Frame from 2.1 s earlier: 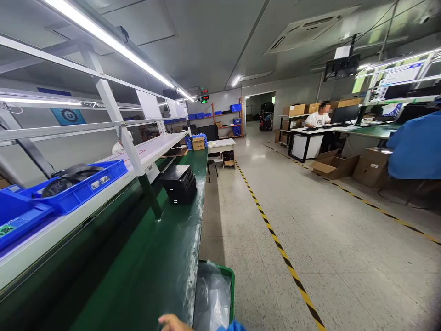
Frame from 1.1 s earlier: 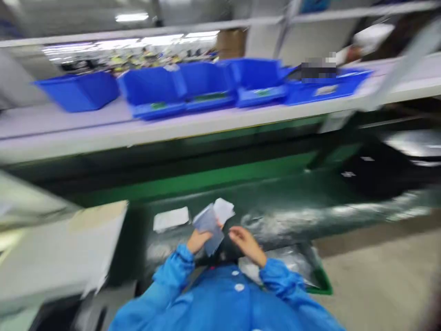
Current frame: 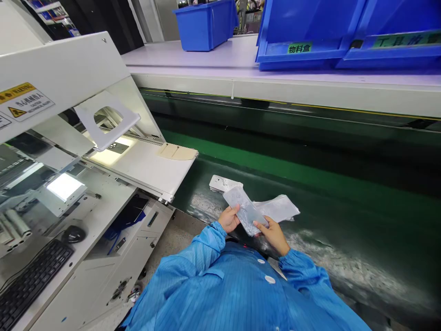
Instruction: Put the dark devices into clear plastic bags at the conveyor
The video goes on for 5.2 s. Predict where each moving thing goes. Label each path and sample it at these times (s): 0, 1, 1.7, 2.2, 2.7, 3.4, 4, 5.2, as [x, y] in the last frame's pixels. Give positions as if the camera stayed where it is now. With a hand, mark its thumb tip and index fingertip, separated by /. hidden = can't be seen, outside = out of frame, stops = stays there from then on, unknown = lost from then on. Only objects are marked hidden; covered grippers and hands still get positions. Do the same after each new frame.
clear plastic bag: [245, 210] [246, 212] [246, 215] [246, 211] [246, 209] [248, 210] [256, 201] [255, 216]
left hand: [240, 205]/[242, 204] [240, 219]/[241, 215] [245, 222]/[244, 211] [245, 222]/[245, 210] [245, 219]/[245, 213] stops
right hand: [254, 221]/[255, 217] [250, 214]/[250, 210] [256, 213]/[251, 210] [255, 208]/[252, 209] [253, 208]/[249, 209] [254, 209]/[247, 208] [264, 196]/[263, 194] [255, 209]/[250, 209]

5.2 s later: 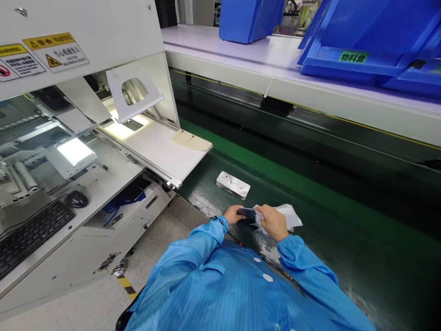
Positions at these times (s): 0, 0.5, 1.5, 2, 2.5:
right hand: [261, 211]/[256, 211] [267, 208]/[261, 208] [262, 207]/[257, 208] [267, 207]/[263, 208] [270, 208]/[266, 208]

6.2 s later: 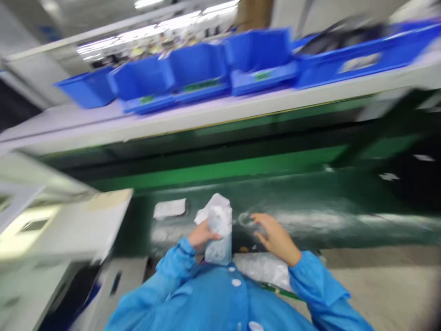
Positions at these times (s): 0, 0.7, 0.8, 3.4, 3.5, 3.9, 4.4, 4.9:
grey-and-white phone back panels: hidden [170, 237] [160, 225] [166, 202] [167, 201] [166, 204] [168, 206] [162, 208]
right hand: [258, 237]/[250, 229] [199, 225]/[190, 221] [187, 222]/[184, 214] unknown

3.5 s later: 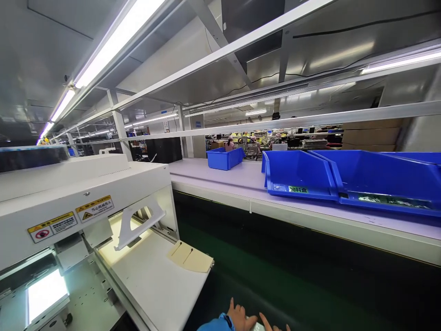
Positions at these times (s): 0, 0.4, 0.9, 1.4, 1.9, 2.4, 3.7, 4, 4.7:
grey-and-white phone back panels: [258, 327] outside outside outside stops
left hand: [254, 323]/[255, 321] [253, 327]/[255, 319] outside/[257, 316] outside/[255, 317] outside outside outside outside outside

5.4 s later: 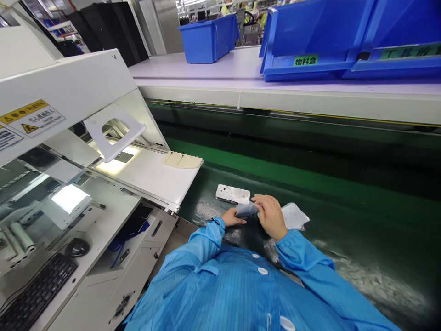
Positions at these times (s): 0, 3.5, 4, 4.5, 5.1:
grey-and-white phone back panels: [246, 211] [236, 220] [253, 221] [250, 236] [237, 195]
left hand: [247, 224]/[249, 213] [241, 222]/[235, 218] [256, 221]/[248, 219] [249, 237]/[249, 225] [224, 203]/[226, 185]

